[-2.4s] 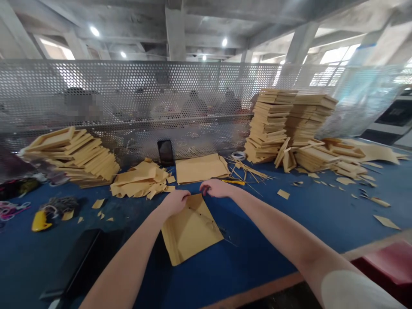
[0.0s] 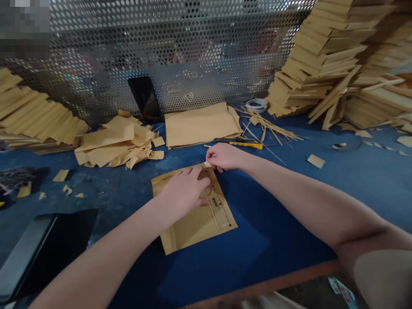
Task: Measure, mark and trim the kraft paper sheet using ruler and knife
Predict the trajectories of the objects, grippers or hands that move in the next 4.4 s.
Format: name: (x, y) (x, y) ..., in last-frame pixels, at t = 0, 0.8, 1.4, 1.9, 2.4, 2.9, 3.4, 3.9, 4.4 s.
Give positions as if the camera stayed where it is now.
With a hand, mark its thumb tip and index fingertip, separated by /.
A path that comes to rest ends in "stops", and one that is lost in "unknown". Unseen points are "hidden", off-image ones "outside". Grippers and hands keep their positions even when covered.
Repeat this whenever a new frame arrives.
left hand: (206, 204)/(205, 186) (212, 203)/(207, 179) (214, 211)/(208, 177) (216, 211)/(207, 176) (216, 211)/(207, 175) (215, 210)/(207, 175) (215, 209)/(207, 175) (218, 215)/(208, 180) (218, 215)/(208, 182)

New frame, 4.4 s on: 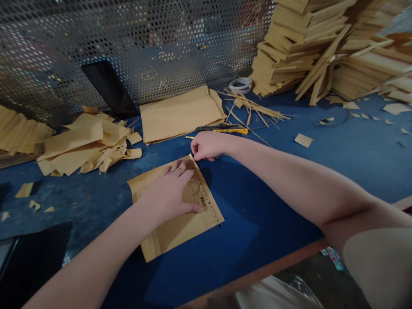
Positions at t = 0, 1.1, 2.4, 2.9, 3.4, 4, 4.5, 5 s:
clear plastic ruler: (203, 198) (202, 198) (200, 194) (200, 234) (225, 192) (197, 195) (196, 199) (200, 197)
left hand: (203, 211)/(193, 177) (203, 210)/(192, 165) (201, 211)/(195, 170) (191, 191)/(181, 185) (185, 182)/(187, 152) (182, 184)/(194, 169) (203, 208)/(192, 169) (205, 218)/(189, 165)
right hand: (197, 160)/(198, 159) (196, 160)/(198, 160) (226, 222)/(234, 231) outside/(217, 275) (254, 229)/(246, 235) (209, 237)/(205, 238) (210, 250)/(202, 241) (223, 141)/(215, 136)

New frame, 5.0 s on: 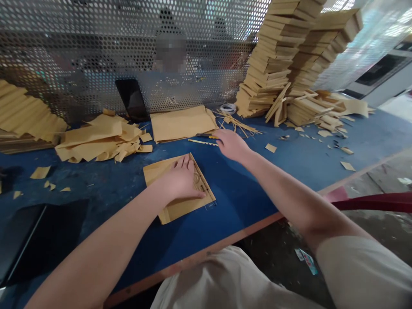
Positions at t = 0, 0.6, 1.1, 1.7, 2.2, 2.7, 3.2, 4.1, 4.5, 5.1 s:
yellow and black utility knife: (213, 136) (230, 129) (210, 153) (202, 144) (208, 132) (199, 143) (211, 177) (204, 146) stops
right hand: (218, 143)/(212, 139) (226, 140)/(225, 129) (200, 163)/(207, 157) (194, 151)/(201, 147) (197, 137)/(198, 135) (196, 150)/(200, 149) (208, 185)/(212, 183) (201, 176)/(201, 177) (201, 175)/(203, 171) (209, 193)/(198, 174)

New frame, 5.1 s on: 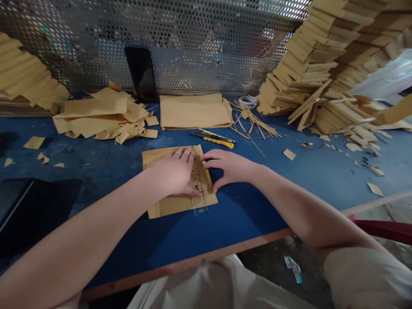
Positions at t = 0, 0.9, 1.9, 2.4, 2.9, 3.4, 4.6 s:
right hand: (212, 193)/(203, 171) (203, 193)/(199, 172) (203, 192)/(200, 174) (203, 191)/(200, 174) (203, 191)/(201, 173) (212, 198)/(202, 179) (205, 162)/(213, 166)

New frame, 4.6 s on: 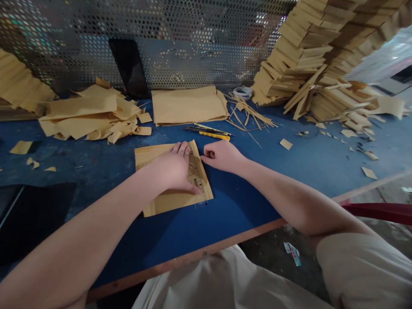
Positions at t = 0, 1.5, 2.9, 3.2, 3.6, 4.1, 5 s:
clear plastic ruler: (195, 177) (194, 177) (195, 177) (195, 178) (195, 177) (192, 216) (197, 173)
left hand: (200, 194)/(188, 146) (200, 195)/(190, 145) (200, 194)/(189, 147) (199, 192)/(189, 144) (200, 194)/(188, 144) (185, 184)/(180, 164) (178, 173)/(194, 153)
right hand: (202, 157)/(209, 160) (195, 143)/(198, 150) (196, 151)/(201, 159) (206, 180)/(214, 188) (212, 233)/(226, 243) (203, 267)/(201, 254) (206, 203)/(202, 206)

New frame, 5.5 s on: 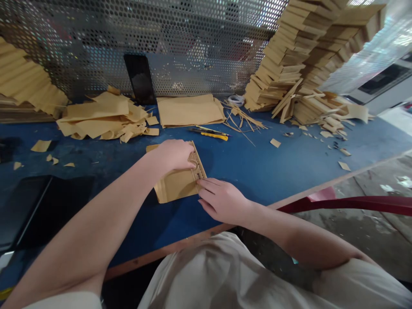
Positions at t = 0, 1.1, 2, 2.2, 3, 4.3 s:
yellow and black utility knife: (211, 134) (211, 139) (205, 145) (202, 135) (200, 123) (206, 138)
left hand: (195, 166)/(190, 157) (200, 174)/(190, 155) stops
right hand: (200, 199)/(197, 197) (216, 143)/(212, 139) (199, 158)/(202, 150) (194, 149)/(202, 143) (191, 133)/(200, 130) (212, 143)/(208, 135)

